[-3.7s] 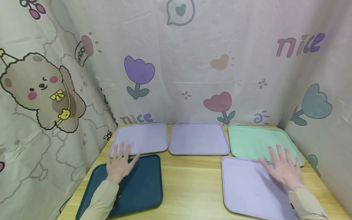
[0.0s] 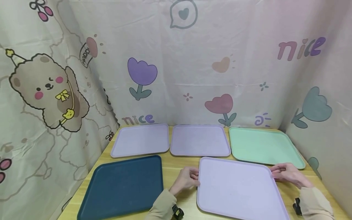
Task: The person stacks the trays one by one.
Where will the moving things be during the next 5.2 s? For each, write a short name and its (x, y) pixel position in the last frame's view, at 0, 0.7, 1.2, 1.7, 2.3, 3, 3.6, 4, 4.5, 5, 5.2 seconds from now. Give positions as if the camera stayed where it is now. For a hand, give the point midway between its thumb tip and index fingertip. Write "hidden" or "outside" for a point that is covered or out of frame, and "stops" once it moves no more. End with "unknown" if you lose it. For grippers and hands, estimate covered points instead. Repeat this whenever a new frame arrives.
lavender tray: (239, 187) (225, 187) (216, 187) (210, 187) (209, 187) (208, 188) (211, 186) stops
left hand: (196, 182) (183, 182) (175, 183) (170, 183) (167, 182) (167, 181) (164, 176) (151, 166) (114, 161) (98, 167) (96, 168)
right hand: (270, 176) (255, 174) (246, 173) (240, 172) (238, 172) (238, 172) (230, 162) (209, 157) (173, 161) (159, 167) (158, 168)

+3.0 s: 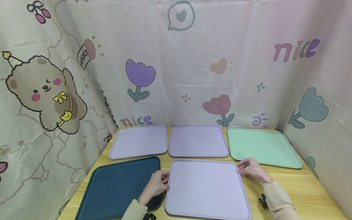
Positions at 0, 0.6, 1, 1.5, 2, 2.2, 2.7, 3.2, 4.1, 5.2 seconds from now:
dark blue tray: (123, 187) (123, 187) (123, 187) (123, 187) (123, 187) (123, 187) (125, 186) (132, 183) (158, 180) (189, 186)
left hand: (166, 182) (163, 177) (150, 167) (112, 162) (96, 169) (94, 170) (90, 168) (94, 167) (121, 162) (152, 167)
right hand: (236, 172) (229, 162) (207, 158) (172, 162) (157, 168) (157, 169) (156, 170) (161, 166) (191, 163) (220, 167)

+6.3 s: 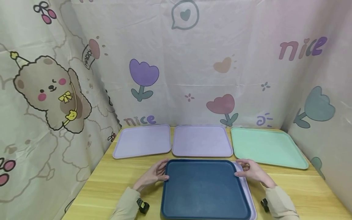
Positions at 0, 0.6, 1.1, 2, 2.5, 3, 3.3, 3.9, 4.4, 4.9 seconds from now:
left hand: (165, 170) (170, 168) (172, 168) (169, 168) (162, 169) (161, 169) (160, 164) (166, 144) (171, 137) (173, 138)
right hand: (234, 170) (237, 170) (238, 171) (236, 169) (228, 170) (228, 170) (228, 164) (230, 143) (227, 137) (224, 138)

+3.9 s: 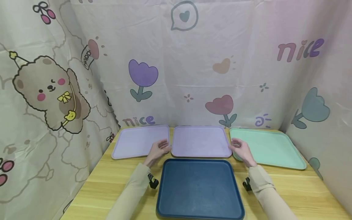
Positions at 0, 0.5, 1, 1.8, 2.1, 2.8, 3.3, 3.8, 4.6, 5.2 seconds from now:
lavender tray: (201, 141) (201, 141) (201, 141) (201, 138) (200, 135) (199, 140) (199, 148) (198, 157) (198, 172) (198, 179)
left hand: (165, 145) (170, 137) (172, 138) (170, 137) (167, 135) (163, 139) (159, 148) (157, 156) (155, 170) (155, 174)
right hand: (228, 144) (226, 137) (223, 138) (225, 139) (226, 137) (228, 139) (229, 147) (229, 156) (231, 169) (231, 173)

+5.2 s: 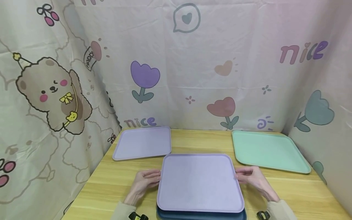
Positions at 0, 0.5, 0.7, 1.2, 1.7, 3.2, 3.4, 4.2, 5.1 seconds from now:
lavender tray: (200, 182) (200, 184) (200, 185) (200, 185) (200, 187) stops
left hand: (155, 176) (155, 175) (157, 168) (162, 161) (163, 163) stops
right hand: (233, 176) (233, 179) (233, 173) (225, 163) (227, 165) (227, 169) (227, 169) (228, 161) (229, 155)

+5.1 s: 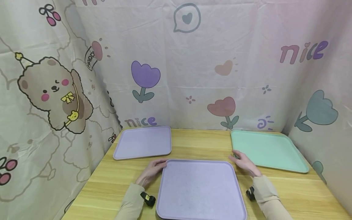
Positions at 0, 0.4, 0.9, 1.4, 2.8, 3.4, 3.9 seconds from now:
mint green tray: (267, 150) (256, 149) (250, 147) (249, 147) (210, 143) (203, 143) (204, 143)
left hand: (163, 164) (163, 164) (163, 164) (163, 164) (164, 164) (163, 159) (169, 142)
right hand: (229, 155) (221, 154) (228, 147) (277, 152) (237, 149) (232, 147) (231, 143)

